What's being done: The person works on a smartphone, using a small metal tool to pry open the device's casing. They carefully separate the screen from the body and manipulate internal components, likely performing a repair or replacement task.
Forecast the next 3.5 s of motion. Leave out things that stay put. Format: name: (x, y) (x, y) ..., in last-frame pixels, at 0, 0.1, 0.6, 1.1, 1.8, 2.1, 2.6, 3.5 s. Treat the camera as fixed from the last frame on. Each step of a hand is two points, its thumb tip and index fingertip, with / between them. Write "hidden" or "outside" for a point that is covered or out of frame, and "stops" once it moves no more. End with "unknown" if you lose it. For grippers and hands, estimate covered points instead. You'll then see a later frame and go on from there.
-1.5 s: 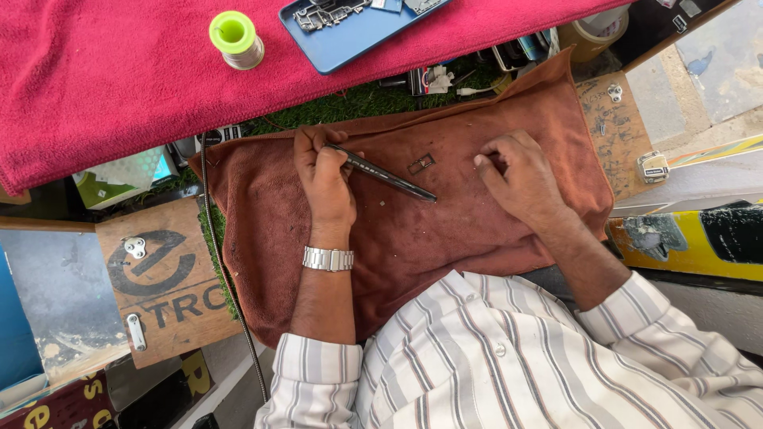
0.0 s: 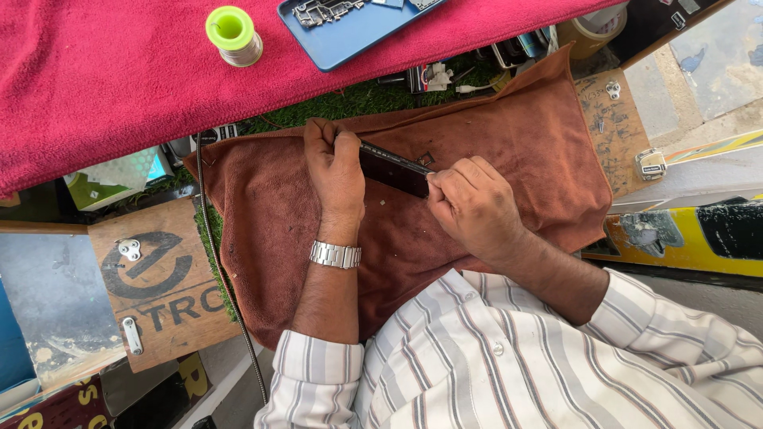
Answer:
small metal pry tool: (430, 175) (430, 175) (428, 172) (463, 173) (449, 178) (446, 179) (444, 178) (487, 168)
left hand: (348, 135)/(338, 142) (349, 135)/(339, 142) (347, 135)/(338, 141) (349, 138)/(335, 142) (348, 136)/(337, 143) (347, 137)/(338, 143) (345, 138)/(336, 143) (423, 181)/(399, 177)
right hand: (430, 184)/(437, 189) (429, 184)/(437, 189) (431, 181)/(435, 179) (469, 178)/(468, 171) (453, 191)/(451, 181) (450, 194)/(444, 182) (449, 193)/(444, 184) (489, 176)/(490, 153)

